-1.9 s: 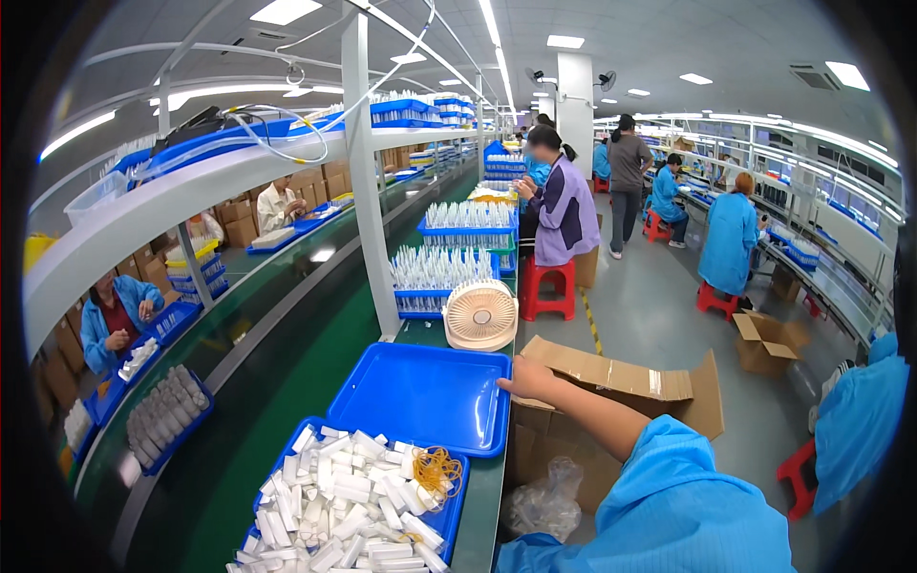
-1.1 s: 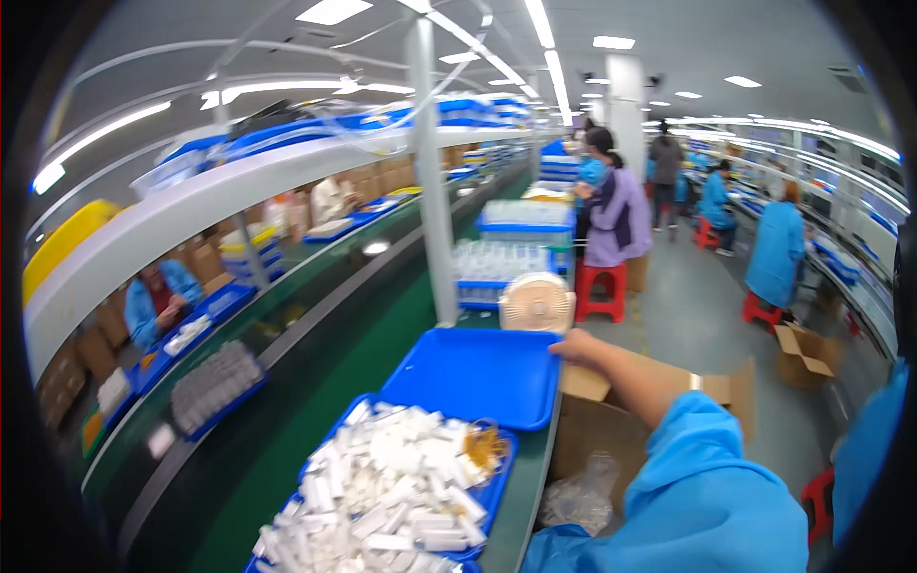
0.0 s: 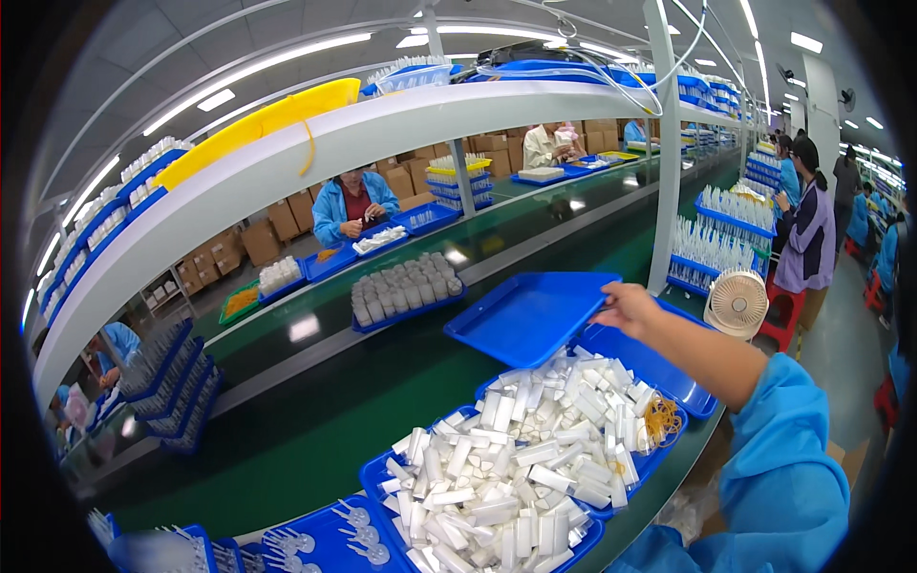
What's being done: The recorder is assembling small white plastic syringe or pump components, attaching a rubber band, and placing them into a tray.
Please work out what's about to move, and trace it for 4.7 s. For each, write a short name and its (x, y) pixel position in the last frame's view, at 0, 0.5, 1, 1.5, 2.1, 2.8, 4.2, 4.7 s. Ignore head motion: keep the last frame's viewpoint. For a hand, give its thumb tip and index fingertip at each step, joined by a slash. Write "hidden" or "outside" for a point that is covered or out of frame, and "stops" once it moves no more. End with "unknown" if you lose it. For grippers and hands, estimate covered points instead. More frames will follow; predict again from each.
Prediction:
blue plastic tray: (530, 315) (481, 316) (473, 301) (442, 295) (487, 282) (660, 339) (664, 349) (664, 349)
handful of white plastic sleeves: hidden hidden hidden hidden hidden hidden (612, 372) (620, 415)
right hand: (603, 284)/(609, 296) (534, 295)/(536, 304) (516, 278)/(518, 285) (482, 271)/(483, 280) (535, 250)/(535, 256) (739, 337)/(737, 343) (615, 383)/(610, 371) (605, 420)/(606, 406)

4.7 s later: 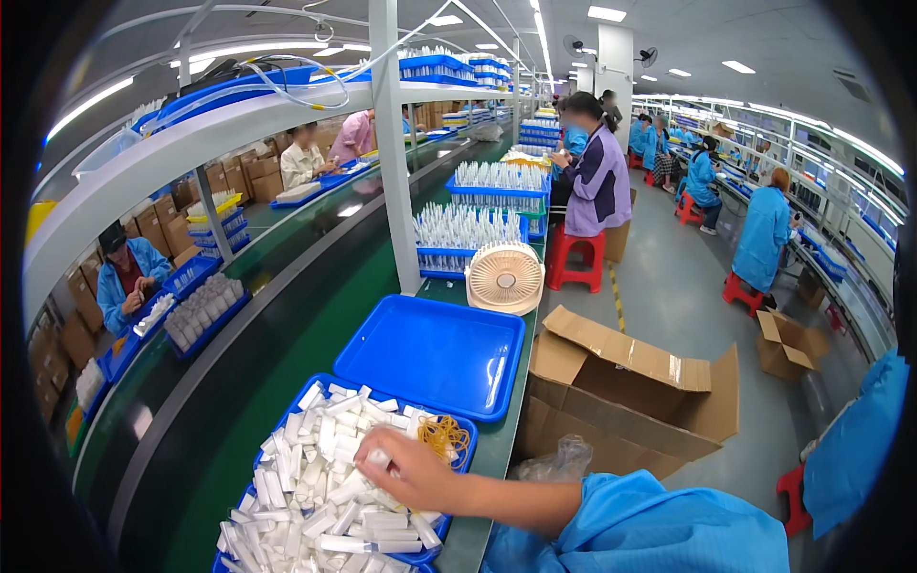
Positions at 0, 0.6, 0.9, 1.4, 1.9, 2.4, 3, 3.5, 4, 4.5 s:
handful of white plastic sleeves: (380, 460) outside (377, 562) outside outside outside outside outside outside outside
right hand: (364, 471)/(361, 456) outside (364, 558)/(334, 521) (359, 559)/(329, 542) outside/(342, 551) outside/(348, 561) outside/(350, 566) (385, 569)/(353, 554) outside/(348, 561) outside

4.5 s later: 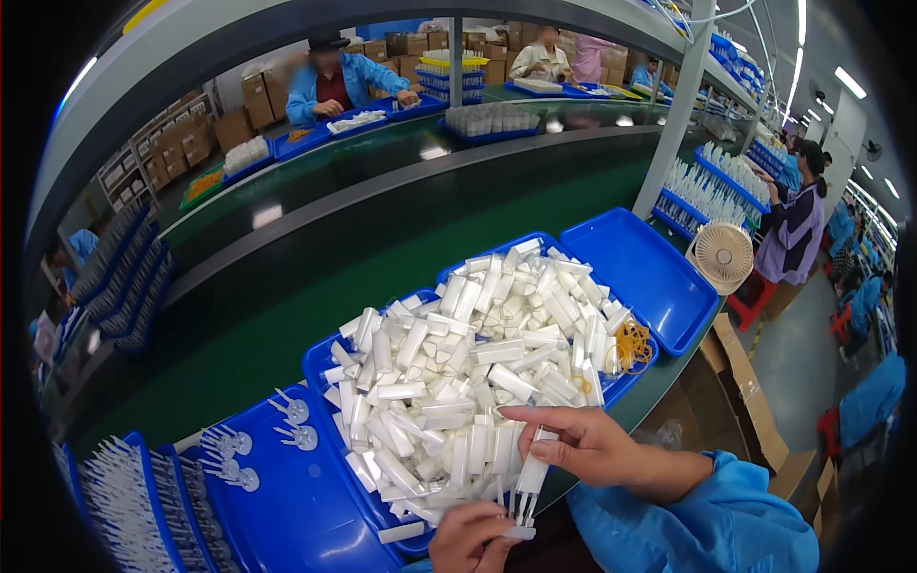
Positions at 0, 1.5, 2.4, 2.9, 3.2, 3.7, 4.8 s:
white pronged plastic base: (517, 530) (537, 522) (494, 526) (490, 534) (501, 518) (513, 515) (524, 547)
handful of white plastic sleeves: (536, 463) (547, 448) (492, 485) (492, 493) (513, 478) (532, 478) (536, 534)
handful of white plastic sleeves: hidden hidden hidden (490, 341) (486, 336) (514, 427) (532, 502)
left hand: (515, 530)/(502, 517) (539, 527)/(540, 524) (504, 528)/(479, 524) (493, 540)/(481, 526) (501, 518)/(498, 508) (514, 517)/(514, 511) (524, 544)/(501, 532)
right hand: (530, 451)/(504, 413) (546, 423)/(508, 386) (483, 399)/(462, 378) (499, 347)/(487, 325) (503, 344)/(488, 332) (526, 416)/(496, 422) (556, 538)/(522, 534)

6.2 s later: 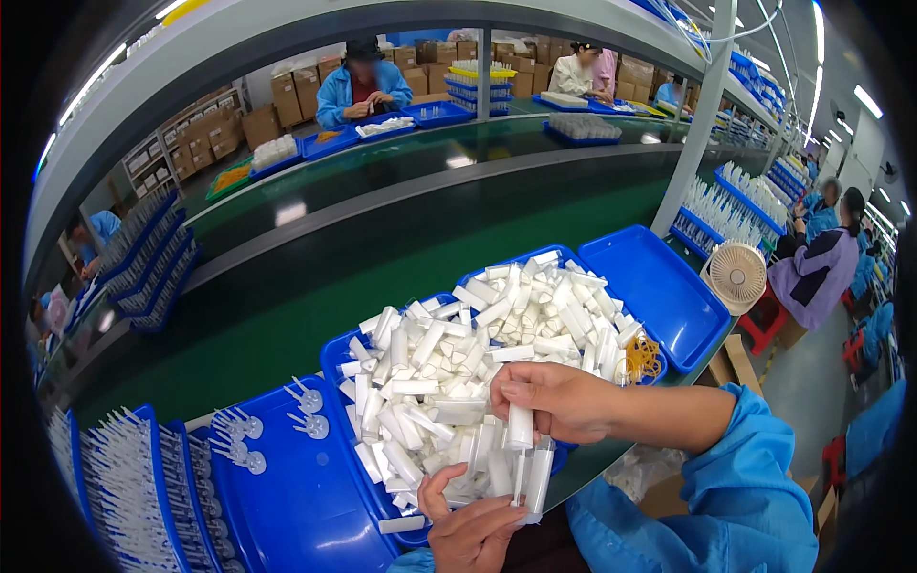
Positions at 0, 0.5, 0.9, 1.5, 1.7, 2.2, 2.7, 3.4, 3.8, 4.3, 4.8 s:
white pronged plastic base: (523, 516) (538, 526) (560, 534) (578, 523) (547, 528) (506, 507) (451, 549) (484, 522) (573, 363) (596, 259) (599, 255)
handful of white plastic sleeves: (537, 478) (550, 497) (567, 516) hidden hidden hidden hidden hidden hidden hidden hidden
handful of white plastic sleeves: (520, 425) (549, 455) (565, 493) hidden hidden hidden hidden hidden hidden hidden hidden
yellow rubber band: hidden hidden hidden hidden hidden (609, 353) (536, 487) (503, 514) (564, 358) (599, 251) (602, 246)
white pronged plastic base: (315, 425) (315, 425) (315, 425) (315, 425) (315, 425) (315, 425) (315, 425) (315, 425) (315, 425) (303, 423) (318, 491)
left hand: (519, 518)/(519, 512) (519, 526)/(529, 524) (536, 538)/(538, 536) (588, 567)/(591, 523) (572, 550)/(564, 529) (544, 509)/(527, 496) outside/(484, 544) (505, 510)/(387, 464) (445, 557)/(432, 501) (309, 447)/(300, 425) (324, 502)/(305, 480)
right hand: (506, 382)/(492, 401) (542, 430)/(543, 432) (560, 470)/(558, 472) (583, 541)/(573, 520) (637, 348)/(653, 328) (594, 348)/(595, 345) (579, 417)/(573, 433) (552, 500)/(499, 471) (592, 381)/(582, 349) (596, 250)/(602, 234) (503, 323)/(485, 305)

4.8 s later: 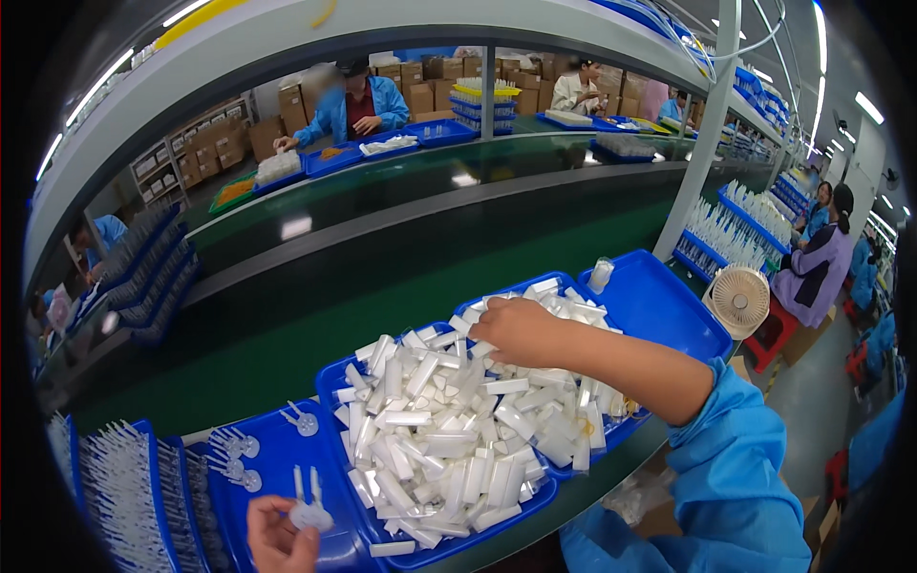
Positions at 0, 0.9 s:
white pronged plastic base: (309, 516) (500, 555)
handful of white plastic sleeves: (470, 328) (520, 464)
left hand: (315, 527)/(297, 505) (494, 557)/(497, 548)
right hand: (498, 354)/(480, 335) (521, 469)/(498, 437)

